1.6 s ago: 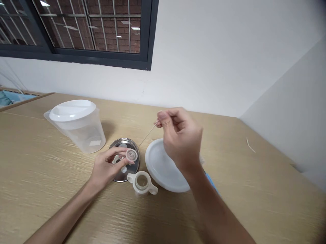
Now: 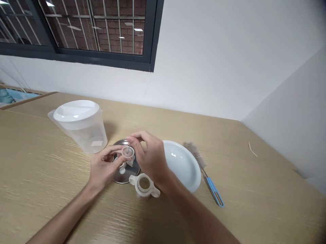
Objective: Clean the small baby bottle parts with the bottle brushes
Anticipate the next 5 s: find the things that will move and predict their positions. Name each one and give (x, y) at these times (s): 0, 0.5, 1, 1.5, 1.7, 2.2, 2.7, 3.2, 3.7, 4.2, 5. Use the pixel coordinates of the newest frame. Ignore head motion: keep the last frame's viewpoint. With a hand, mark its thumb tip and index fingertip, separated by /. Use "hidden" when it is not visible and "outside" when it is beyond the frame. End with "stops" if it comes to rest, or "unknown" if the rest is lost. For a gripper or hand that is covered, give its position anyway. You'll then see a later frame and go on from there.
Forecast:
thin wire straw brush: (129, 147) (134, 143) (163, 132) (145, 141) (141, 142) (129, 147) (134, 143) (145, 141) (151, 139) (134, 147) (133, 144)
right hand: (130, 136)/(128, 142) (142, 129)/(139, 135) (199, 105)/(194, 110) (173, 114)/(169, 120) (163, 120)/(160, 126) (133, 135)/(131, 140) (140, 130)/(138, 136) (164, 119)/(161, 125) (180, 111)/(177, 117) (141, 132)/(139, 137) (138, 134)/(135, 139)

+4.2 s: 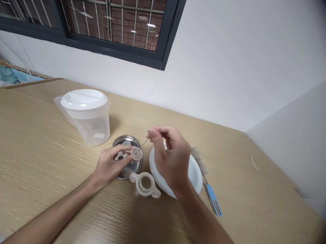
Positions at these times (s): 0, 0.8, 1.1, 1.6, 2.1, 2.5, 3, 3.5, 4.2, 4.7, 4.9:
thin wire straw brush: (143, 144) (142, 142) (157, 138) (166, 137) (161, 139) (145, 143) (138, 145) (139, 143) (173, 136) (165, 139) (161, 139)
right hand: (153, 130)/(150, 135) (149, 132)/(146, 137) (181, 119)/(177, 125) (204, 114)/(199, 121) (191, 117)/(187, 123) (154, 130)/(151, 135) (142, 137)/(140, 141) (145, 135)/(142, 139) (213, 111)/(208, 117) (197, 114)/(193, 122) (187, 117)/(185, 124)

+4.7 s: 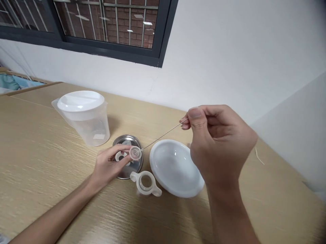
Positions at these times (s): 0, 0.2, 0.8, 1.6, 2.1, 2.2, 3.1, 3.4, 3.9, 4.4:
clear bottle nipple with straw: (135, 153) (136, 153) (134, 150) (132, 148) (135, 150) (135, 150) (135, 152) (134, 152) (133, 150) (131, 148)
thin wire straw brush: (161, 136) (158, 137) (139, 141) (139, 140) (150, 137) (153, 136) (159, 136) (147, 139) (137, 142) (133, 142)
left hand: (133, 153)/(134, 149) (132, 153)/(133, 148) (132, 151)/(132, 146) (132, 151)/(130, 143) (133, 153)/(132, 146) (133, 153)/(133, 146) (131, 152)/(132, 147) (131, 152)/(132, 148) (131, 151)/(130, 146) (131, 150)/(129, 144)
right hand: (193, 108)/(189, 117) (183, 112)/(181, 119) (144, 131)/(141, 136) (146, 129)/(144, 135) (167, 119)/(165, 126) (170, 118)/(168, 125) (186, 112)/(183, 118) (159, 123)/(157, 129) (143, 131)/(140, 137) (139, 135)/(137, 139)

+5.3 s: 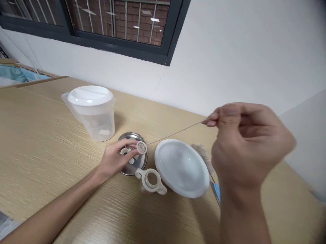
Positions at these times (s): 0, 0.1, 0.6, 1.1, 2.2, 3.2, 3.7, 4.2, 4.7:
thin wire straw brush: (175, 133) (179, 133) (165, 134) (148, 138) (166, 134) (154, 138) (139, 141) (159, 136) (175, 132)
right hand: (223, 106)/(216, 113) (235, 103)/(226, 111) (193, 113)/(190, 119) (155, 127)/(153, 133) (195, 113)/(192, 120) (164, 125)/(161, 131) (141, 137)/(139, 142) (174, 120)/(172, 126) (212, 109)/(208, 116)

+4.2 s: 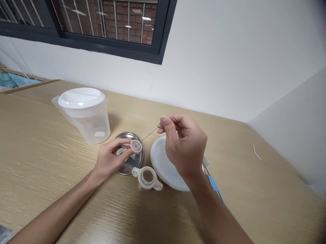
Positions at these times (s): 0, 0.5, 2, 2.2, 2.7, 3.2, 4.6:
thin wire straw brush: (150, 134) (164, 128) (137, 138) (134, 140) (156, 131) (166, 128) (161, 131)
right hand: (164, 117)/(162, 123) (197, 104)/(194, 111) (140, 131)/(139, 137) (136, 135)/(134, 140) (170, 115)/(167, 121) (206, 103)/(202, 110) (191, 108)/(189, 113)

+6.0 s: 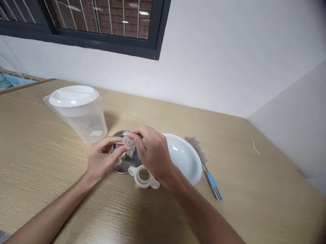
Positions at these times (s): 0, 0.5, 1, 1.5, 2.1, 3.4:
clear bottle nipple with straw: (129, 142) (132, 142) (135, 146) (134, 146) (134, 148) (134, 143)
thin wire straw brush: (130, 138) (138, 134) (152, 130) (161, 129) (143, 135) (143, 133)
left hand: (128, 145)/(125, 142) (132, 148)/(130, 141) (132, 149)/(132, 145) (131, 149)/(131, 145) (131, 149)/(132, 146) (133, 148)/(131, 144)
right hand: (132, 132)/(130, 138) (143, 123)/(142, 129) (175, 106)/(172, 113) (194, 98)/(190, 106) (157, 115)/(154, 121) (155, 116)/(153, 123)

